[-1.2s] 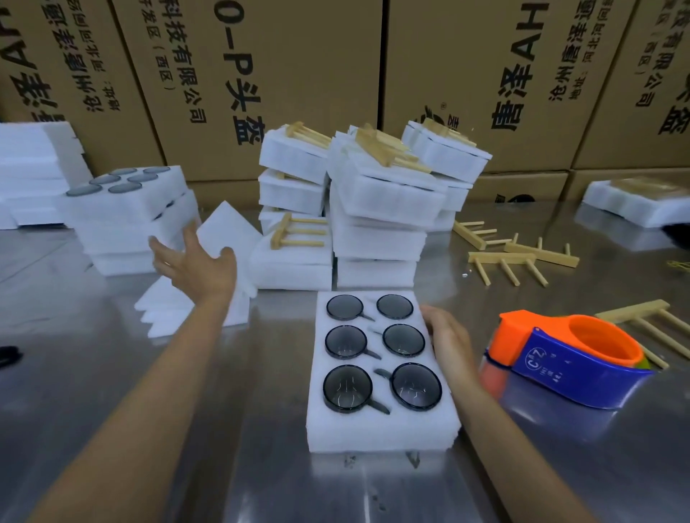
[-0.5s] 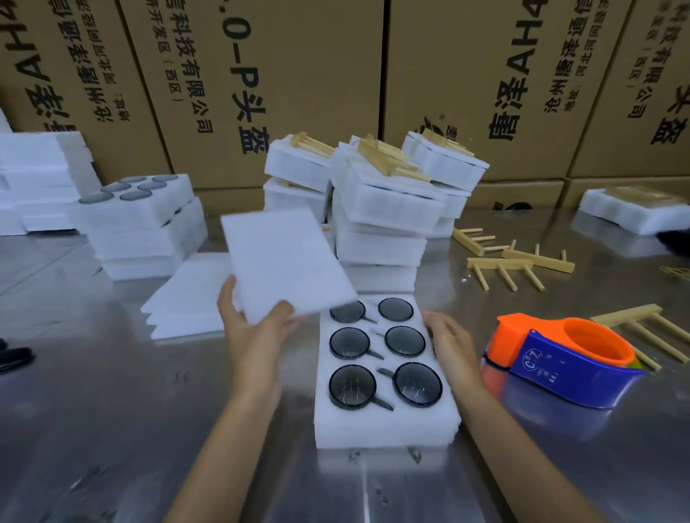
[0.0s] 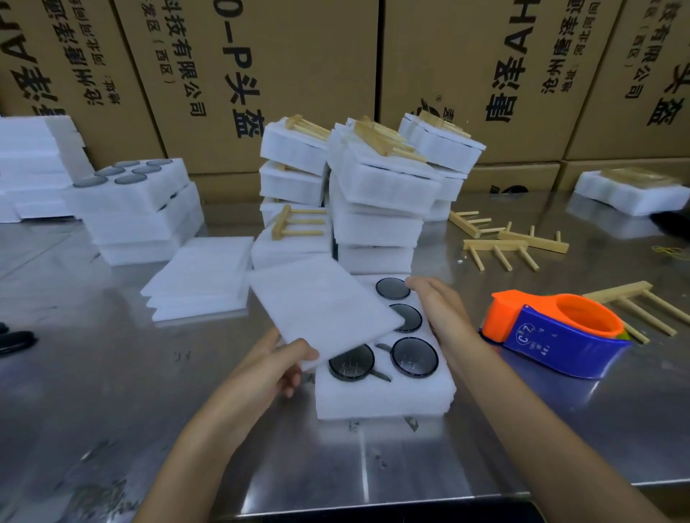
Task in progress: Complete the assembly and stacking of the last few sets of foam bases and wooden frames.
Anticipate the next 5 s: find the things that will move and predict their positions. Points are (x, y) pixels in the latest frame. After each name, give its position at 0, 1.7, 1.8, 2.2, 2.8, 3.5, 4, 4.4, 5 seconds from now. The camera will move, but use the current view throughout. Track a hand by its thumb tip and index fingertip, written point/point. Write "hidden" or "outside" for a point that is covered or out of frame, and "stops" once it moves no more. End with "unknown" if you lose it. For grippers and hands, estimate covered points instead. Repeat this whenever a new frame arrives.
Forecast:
thin white foam sheet: (323, 307) (384, 338) stops
wooden three-peg frame: (498, 252) hidden (473, 251) (467, 225) (362, 312) (369, 318) stops
orange and blue tape dispenser: (556, 332) (556, 332) (556, 332) (556, 332) (556, 332) (531, 334) (479, 248) (466, 254) (524, 304)
left hand: (320, 351)/(317, 335) (344, 260)/(354, 270) (343, 261)/(354, 269) (342, 281)/(347, 275) (335, 284)/(328, 269) (328, 278)/(344, 281) (408, 241)/(435, 232) (392, 237)/(405, 242) (236, 293)/(243, 298)

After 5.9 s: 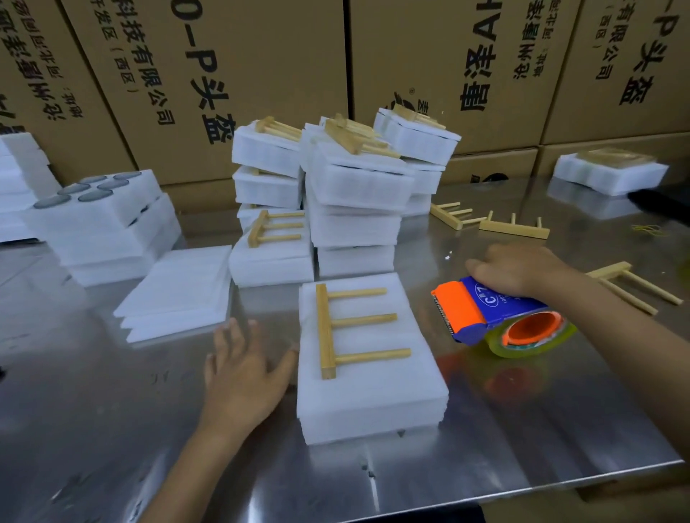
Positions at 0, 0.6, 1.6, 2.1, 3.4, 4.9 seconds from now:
white foam tray with glass cups: (373, 418) (373, 418) (373, 418) (373, 418) (373, 418) (346, 322)
thin white foam sheet: (365, 338) (365, 338) (365, 338) (365, 338) (365, 338) (343, 303)
wooden three-peg frame: (351, 324) (351, 324) (351, 324) (351, 324) (351, 324) (334, 290)
orange and blue tape dispenser: (502, 313) (509, 307) (526, 315) (525, 306) stops
left hand: (289, 343)/(255, 318) (418, 293)/(417, 286) (473, 305)/(468, 308) (473, 292)/(467, 298) (437, 278)/(468, 293) (276, 291)/(279, 280)
right hand: (463, 258)/(485, 276) (468, 252)/(483, 270) (491, 259)/(518, 272) (504, 249)/(516, 264) (459, 296)/(469, 278) (400, 289)/(409, 294)

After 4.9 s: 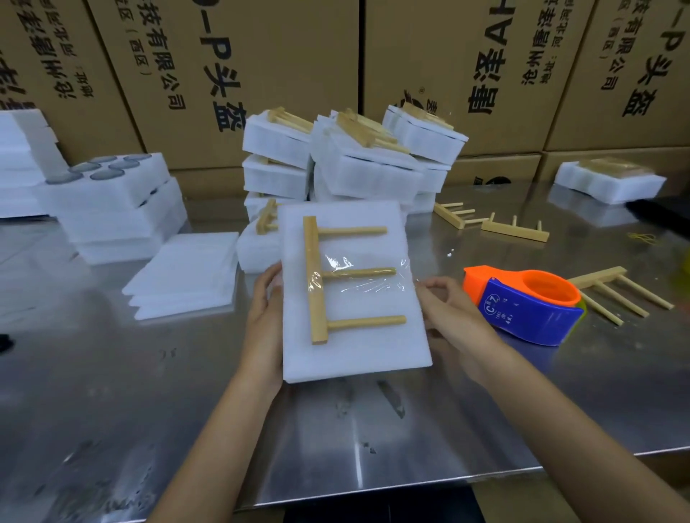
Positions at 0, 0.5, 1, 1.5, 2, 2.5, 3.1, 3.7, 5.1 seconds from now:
white foam tray with glass cups: (354, 307) (334, 302) (334, 306) (342, 311) (342, 315) (274, 311) (254, 297) (268, 205) (272, 215)
thin white foam sheet: (351, 289) (330, 289) (334, 291) (341, 295) (343, 287) (287, 271) (255, 250) (266, 170) (271, 185)
wooden three-peg frame: (343, 276) (314, 280) (323, 282) (328, 289) (336, 277) (297, 250) (258, 227) (263, 160) (262, 175)
right hand: (407, 279)/(414, 285) (384, 266)/(360, 287) (373, 293)/(374, 289) (377, 297)/(372, 304) (364, 282)/(357, 291) (317, 273)/(295, 280) (323, 284)/(303, 294) (328, 281)/(310, 292) (311, 284)/(311, 282)

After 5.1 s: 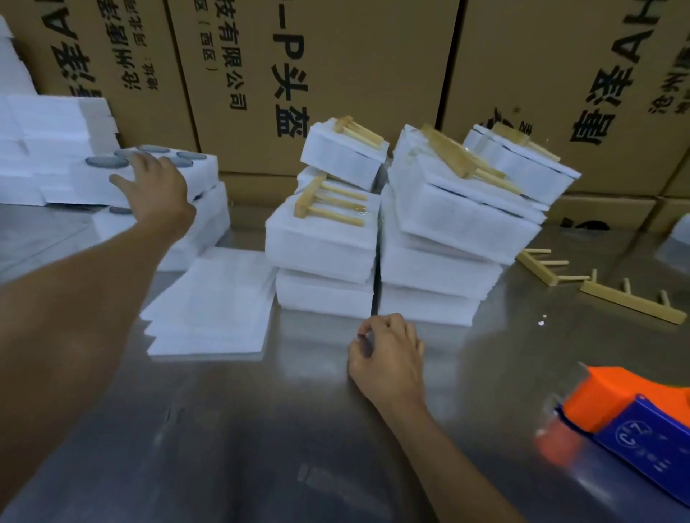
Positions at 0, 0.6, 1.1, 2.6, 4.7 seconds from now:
white foam tray with glass cups: (146, 176) (246, 146) (448, 332) outside outside
thin white foam sheet: (212, 285) (212, 285) (212, 285) (211, 214) (430, 426)
left hand: (177, 200)/(149, 166) (288, 191)/(259, 181) (429, 339)/(425, 324) (185, 218)/(181, 244) (477, 337)/(465, 341)
right hand: (361, 339)/(360, 336) (343, 298)/(342, 316) (465, 289)/(510, 226) (491, 397)/(471, 376) (535, 283)/(553, 269)

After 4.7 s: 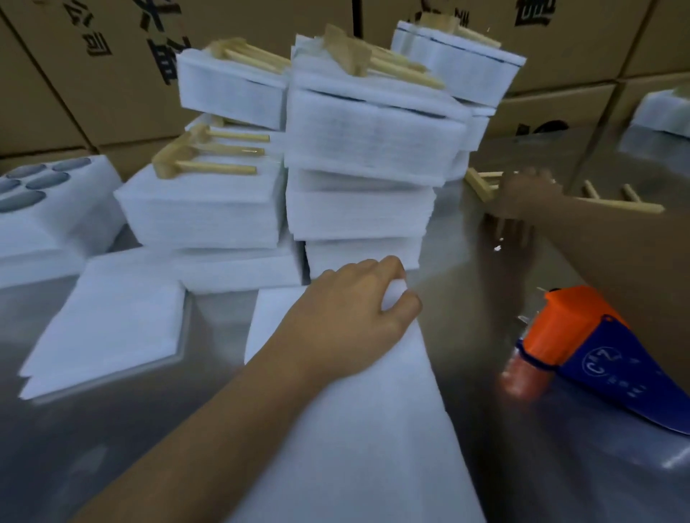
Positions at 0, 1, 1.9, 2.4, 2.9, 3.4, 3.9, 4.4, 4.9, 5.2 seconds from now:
orange and blue tape dispenser: (604, 356) (604, 356) (604, 356) (604, 356) (604, 356) (619, 340) (623, 287) (544, 300) (530, 264) (549, 291)
thin white foam sheet: (356, 415) hidden hidden (321, 506) (364, 465) stops
wooden three-peg frame: (491, 185) hidden (267, 506) (309, 419) (330, 428) (336, 428) stops
left hand: (411, 286)/(401, 292) (346, 253)/(323, 186) (281, 334)/(265, 294) (298, 352)/(291, 312) (310, 362)/(292, 307) (311, 357)/(311, 326) (377, 299)/(339, 214) (394, 312)/(425, 318) (202, 273)/(219, 281) (116, 314)/(112, 329)
right hand: (490, 204)/(509, 183) (312, 358)/(327, 384) (259, 494)/(299, 515) (371, 407)/(407, 332) (566, 336)/(587, 289) (678, 304)/(679, 378) outside (677, 155)/(641, 295) (512, 154)/(542, 210) (505, 193)/(517, 237)

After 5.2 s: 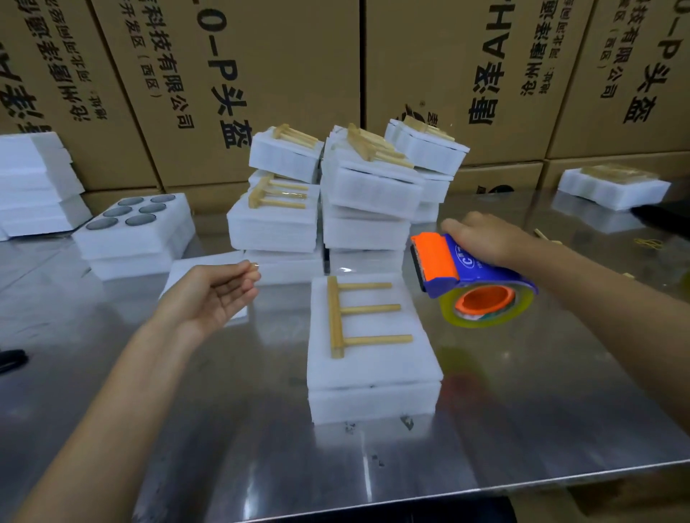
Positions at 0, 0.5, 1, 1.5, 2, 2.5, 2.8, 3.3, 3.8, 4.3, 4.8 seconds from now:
orange and blue tape dispenser: (472, 278) (512, 299) (506, 307) (495, 310) (494, 312) (498, 311) (498, 310) (506, 309) (508, 306) (513, 308) (544, 309)
left hand: (249, 269)/(256, 271) (197, 300)/(206, 300) (267, 320)/(230, 316) (287, 322)/(234, 327) (306, 331)/(270, 301) (309, 318)/(314, 301) (299, 310)/(318, 309) (282, 281)/(287, 244) (425, 285)/(428, 299) (430, 287)/(421, 303) (430, 287)/(422, 302)
right hand: (440, 221)/(449, 244) (467, 245)/(484, 268) (465, 254)/(488, 280) (458, 258)/(478, 279) (452, 260)/(475, 279) (460, 258)/(483, 280) (459, 258)/(485, 283) (471, 255)/(494, 282) (470, 258)/(493, 277) (470, 259)/(489, 277) (501, 255)/(511, 267)

